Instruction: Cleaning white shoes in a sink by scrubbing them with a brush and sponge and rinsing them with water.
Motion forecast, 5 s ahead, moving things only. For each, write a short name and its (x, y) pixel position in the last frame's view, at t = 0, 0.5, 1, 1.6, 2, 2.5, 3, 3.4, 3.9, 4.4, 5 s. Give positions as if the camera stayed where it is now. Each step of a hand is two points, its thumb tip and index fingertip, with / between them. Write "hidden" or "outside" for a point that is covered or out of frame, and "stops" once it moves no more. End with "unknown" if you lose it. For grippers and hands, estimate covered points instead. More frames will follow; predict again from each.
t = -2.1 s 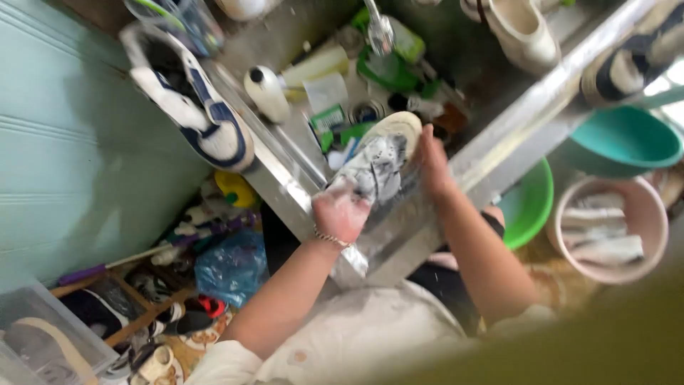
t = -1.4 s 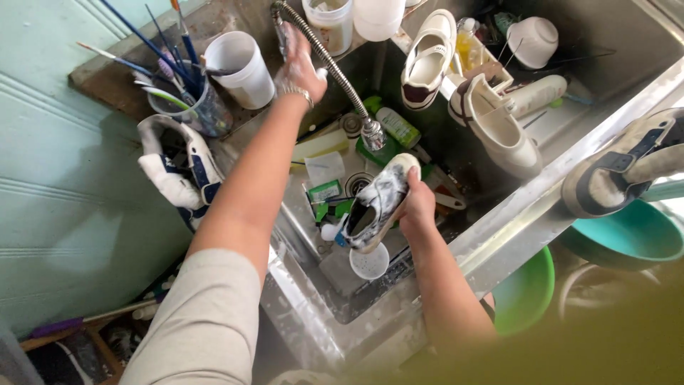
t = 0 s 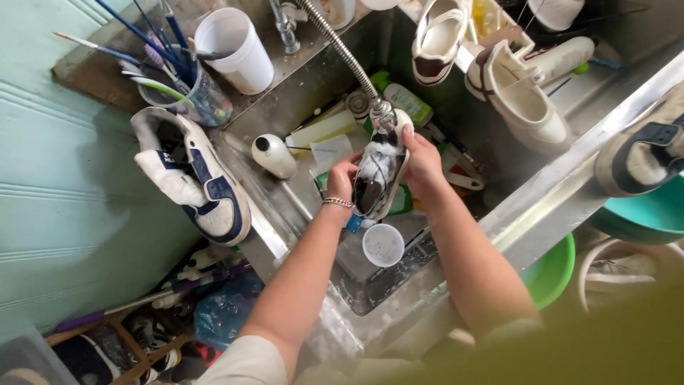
black sneaker with cream sole: (382, 169) (388, 154) (391, 142) (410, 123) (415, 123) (418, 135) (409, 137) (388, 144) (409, 143) (403, 142) (400, 140)
left hand: (362, 167)/(370, 149) (370, 139)/(377, 127) (359, 136)/(361, 129) (370, 139)/(369, 129) (373, 138)/(372, 121) (374, 136)/(365, 115) (392, 151)/(383, 156) (377, 135)/(376, 142) (362, 126)/(371, 114) (371, 127)/(373, 117) (399, 153)/(386, 135)
right hand: (403, 124)/(397, 133) (413, 115)/(405, 123) (417, 111)/(410, 115) (442, 104)/(434, 103) (447, 101)/(439, 101) (453, 107)/(450, 117) (434, 105)/(436, 116) (392, 128)/(397, 122) (426, 125)/(429, 141) (415, 123)/(422, 139) (417, 131)/(424, 139)

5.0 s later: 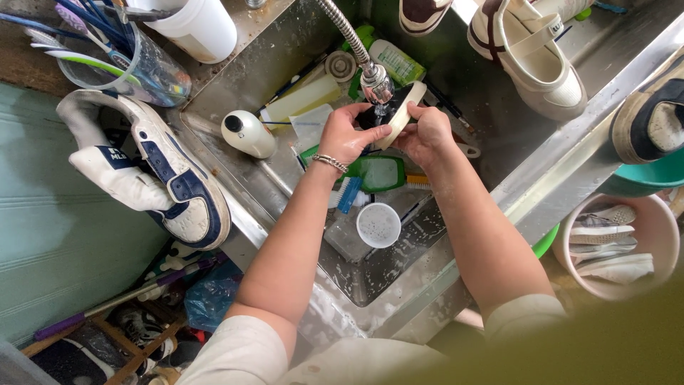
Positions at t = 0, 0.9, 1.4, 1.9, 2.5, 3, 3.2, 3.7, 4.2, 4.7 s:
black sneaker with cream sole: (392, 113) (388, 118) (396, 130) (450, 91) (402, 154) (402, 144) (375, 147) (381, 143) (385, 140) (378, 144)
flexible chrome faucet sprayer: (375, 82) (375, 82) (375, 82) (375, 82) (375, 82) (376, 94) (377, 103) (371, 108) (365, 109) (364, 111)
left hand: (393, 131)/(377, 110) (408, 134)/(400, 123) (382, 189)/(388, 168) (367, 120)/(383, 120) (383, 121)/(374, 108) (370, 98)/(373, 68) (362, 102)/(368, 76) (357, 111)/(355, 83) (352, 113)/(352, 84) (351, 112)/(354, 84)
right hand: (410, 102)/(416, 109) (403, 104)/(393, 117) (416, 99)/(384, 116) (453, 123)/(459, 111) (398, 161)/(425, 135) (420, 120)/(410, 129) (394, 116)/(371, 125) (404, 110)/(380, 117) (409, 106)/(385, 114) (404, 112)/(373, 117)

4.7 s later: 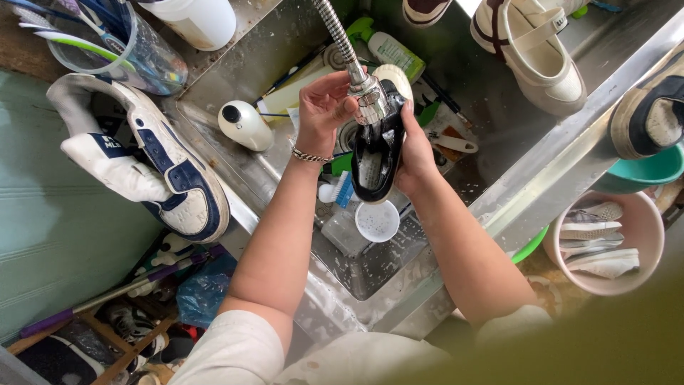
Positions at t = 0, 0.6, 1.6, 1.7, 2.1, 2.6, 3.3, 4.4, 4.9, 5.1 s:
black sneaker with cream sole: (381, 135) (378, 131) (375, 136) (376, 132) (384, 121) (422, 96) (405, 145) (606, 281) (540, 221) (531, 208)
flexible chrome faucet sprayer: (369, 101) (368, 100) (370, 98) (371, 97) (375, 92) (380, 83) stops
left hand: (356, 100)/(358, 72) (356, 100)/(360, 73) (356, 100)/(361, 70) (359, 100)/(359, 71) (361, 93)/(365, 65) (397, 122)/(384, 109) (371, 125)/(383, 92) (370, 175)/(363, 154) (315, 245)/(312, 228) (316, 247)/(312, 232)
right hand: (408, 103)/(375, 107) (406, 100)/(380, 108) (366, 131)/(369, 122) (369, 132)/(370, 124) (382, 115)/(386, 113) (425, 89)/(426, 96) (407, 149)/(419, 122) (579, 285)/(604, 291) (535, 221)/(552, 225) (590, 207)/(593, 202)

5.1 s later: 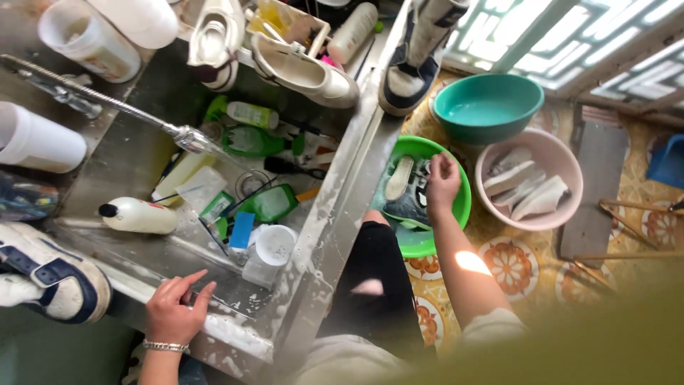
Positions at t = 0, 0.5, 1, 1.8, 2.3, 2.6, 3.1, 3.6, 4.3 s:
cream strap shoe with maroon heel: (217, 43) (217, 43) (217, 43) (234, 171) (240, 167) (248, 168) (241, 142) (254, 157) (162, 272)
left hand: (212, 284)/(206, 273) (215, 272)/(206, 263) (210, 270)/(205, 263) (207, 233)/(205, 235) (258, 190)/(218, 166) (229, 174)/(219, 155) (150, 123)/(136, 96) unknown
right hand: (436, 157)/(441, 152) (260, 160)/(256, 147) (236, 96)/(232, 126) (236, 202)/(254, 197) (256, 172)/(271, 160) (239, 154)/(254, 151) (239, 144)/(250, 136) (256, 145)/(262, 149) (306, 186)/(315, 176)

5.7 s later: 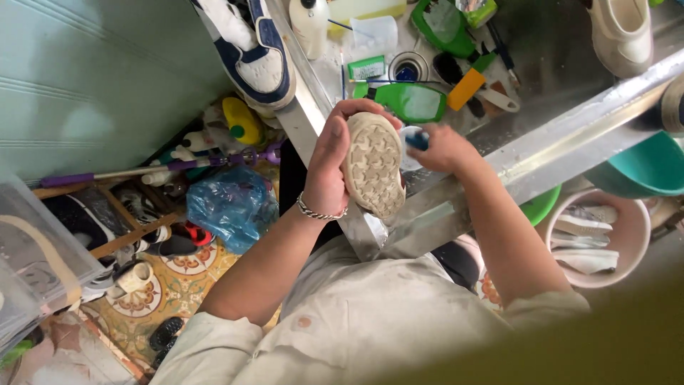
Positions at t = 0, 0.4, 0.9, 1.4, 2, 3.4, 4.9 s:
cream strap shoe with maroon heel: (374, 166) (380, 182) (424, 186) (440, 193) (434, 180) (425, 195) (389, 238)
blue scrub brush: (417, 140) (439, 140) (491, 141) (500, 198) (517, 185) (466, 191) (426, 215)
left hand: (333, 121)/(378, 110) (348, 144)/(386, 128) (401, 130)/(446, 133) (457, 129)/(463, 147) (434, 143)/(454, 134) (397, 159)/(417, 159) (368, 246)/(359, 224)
right hand: (410, 151)/(422, 136) (408, 157)/(413, 152) (479, 143)/(500, 103) (502, 150)/(503, 167) (511, 146)/(509, 171) (469, 153)/(461, 178) (428, 183)/(437, 201)

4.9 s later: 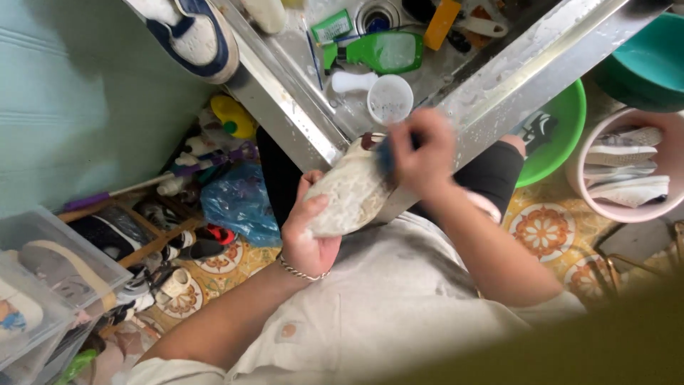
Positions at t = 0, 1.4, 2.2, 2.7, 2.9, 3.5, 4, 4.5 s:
cream strap shoe with maroon heel: (351, 187) (351, 183) (365, 179) (359, 187) (360, 185) (352, 184) (343, 188) (343, 193)
blue scrub brush: (386, 156) (381, 179) (356, 250) (370, 204) (395, 173) (409, 142) (378, 169) (373, 169)
left hand: (327, 199)/(318, 179) (318, 217)/(321, 174) (335, 216)/(340, 172) (331, 210)/(339, 170) (325, 213)/(333, 169) (306, 211)/(316, 173) (304, 213)/(315, 175) (312, 220)/(319, 177)
right hand: (389, 124)/(405, 143) (382, 161)/(390, 180) (359, 207)/(372, 220) (381, 174)/(390, 186) (398, 160)/(400, 176) (408, 125)/(419, 144) (375, 138)/(392, 154) (375, 129)/(391, 144)

